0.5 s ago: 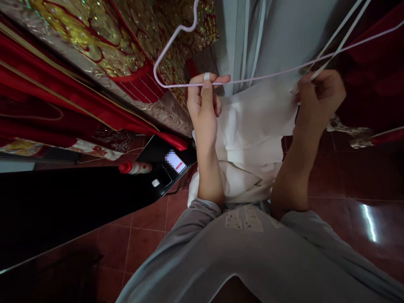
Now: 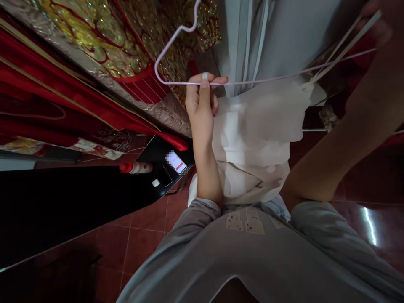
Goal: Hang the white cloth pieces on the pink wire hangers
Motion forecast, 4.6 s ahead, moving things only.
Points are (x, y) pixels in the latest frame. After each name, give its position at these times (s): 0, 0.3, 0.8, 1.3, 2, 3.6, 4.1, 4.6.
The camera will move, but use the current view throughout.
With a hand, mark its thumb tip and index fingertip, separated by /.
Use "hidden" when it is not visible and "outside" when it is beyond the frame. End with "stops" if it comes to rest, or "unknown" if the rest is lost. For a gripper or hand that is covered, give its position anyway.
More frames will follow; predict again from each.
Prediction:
white cloth garment with straps: (252, 135) (252, 133) (248, 142) (245, 144) (243, 143) (251, 136) (249, 136) (249, 139)
left hand: (203, 78)/(212, 83) (203, 78)/(212, 83) (208, 81)/(217, 83) (199, 86)/(198, 87) (190, 70)/(171, 55) (191, 72)/(195, 74) (190, 78)/(195, 77) (194, 78)/(196, 78)

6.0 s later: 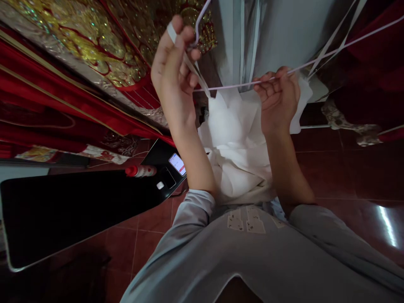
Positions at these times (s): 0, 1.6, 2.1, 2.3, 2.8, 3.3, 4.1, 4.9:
pink wire hanger: (278, 77) (268, 78) (265, 80) (265, 80) (271, 77) stops
white cloth garment with straps: (239, 143) (246, 140) (246, 139) (249, 138) (247, 143) (245, 144) (242, 144) (241, 143)
left hand: (174, 42)/(179, 23) (194, 87)/(203, 89) (193, 88)/(201, 91) (194, 87)/(202, 91) (194, 88)/(203, 91) (199, 93)/(197, 91) (172, 61)/(176, 64) (176, 66)/(181, 67)
right hand: (288, 73)/(276, 81) (323, 61)/(318, 74) unknown

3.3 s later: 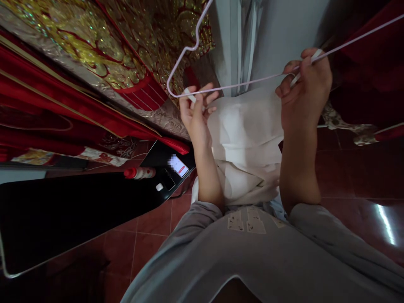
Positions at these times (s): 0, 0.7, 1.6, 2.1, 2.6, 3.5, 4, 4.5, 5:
pink wire hanger: (271, 77) (273, 78) (272, 79) (272, 79) (273, 80) (266, 77) (265, 78) (266, 77) (261, 79)
left hand: (199, 95)/(197, 92) (171, 62)/(175, 66) (176, 67)/(180, 69) (141, 45)/(145, 61) (180, 41)/(174, 69) (193, 85)/(195, 87) (192, 84)/(194, 89) (195, 85)/(197, 89) (203, 89)/(203, 92)
right hand: (309, 58)/(305, 60) (306, 58)/(301, 69) (301, 61)/(295, 72) (298, 63)/(291, 72) (303, 62)/(290, 74) (356, 73)/(357, 50) unknown

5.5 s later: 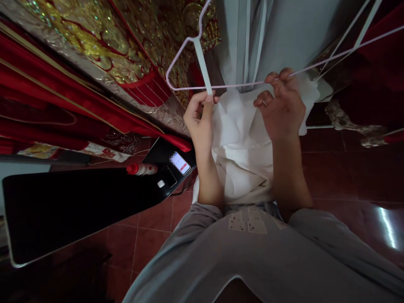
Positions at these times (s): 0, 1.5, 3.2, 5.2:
pink wire hanger: (275, 80) (276, 81) (279, 76) (286, 74)
white cloth garment with straps: (243, 143) (245, 144) (251, 141) (247, 142)
left hand: (205, 95)/(210, 96) (200, 88)/(215, 86) (204, 87)/(216, 88) (175, 45)/(170, 53)
right hand: (284, 88)/(282, 81) (280, 89)/(274, 84) (399, 71)/outside (327, 56)/(307, 70)

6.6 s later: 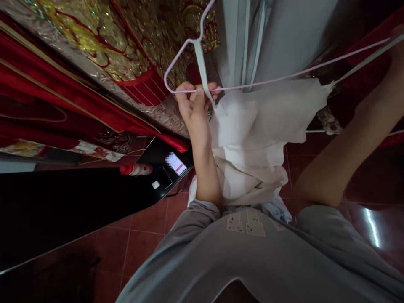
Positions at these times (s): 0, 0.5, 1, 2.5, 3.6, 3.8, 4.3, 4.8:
pink wire hanger: (278, 79) (280, 81) (279, 80) (293, 81) (284, 80) (281, 81) (272, 83) (272, 82)
white cloth garment with straps: (251, 141) (252, 141) (252, 141) (239, 142) (252, 143) (251, 143) (252, 141) (248, 143)
left hand: (197, 87)/(194, 92) (196, 89)/(193, 92) (200, 90)/(197, 94) (139, 82)/(144, 60) (203, 89)/(211, 93) stops

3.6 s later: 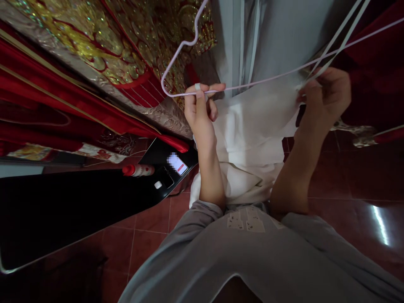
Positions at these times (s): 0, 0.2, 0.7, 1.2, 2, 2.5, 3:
pink wire hanger: (278, 77) (275, 78) (266, 80) (266, 79) (265, 82) (270, 82) (267, 83)
white cloth garment with straps: (249, 141) (248, 142) (249, 139) (245, 142) (238, 143) stops

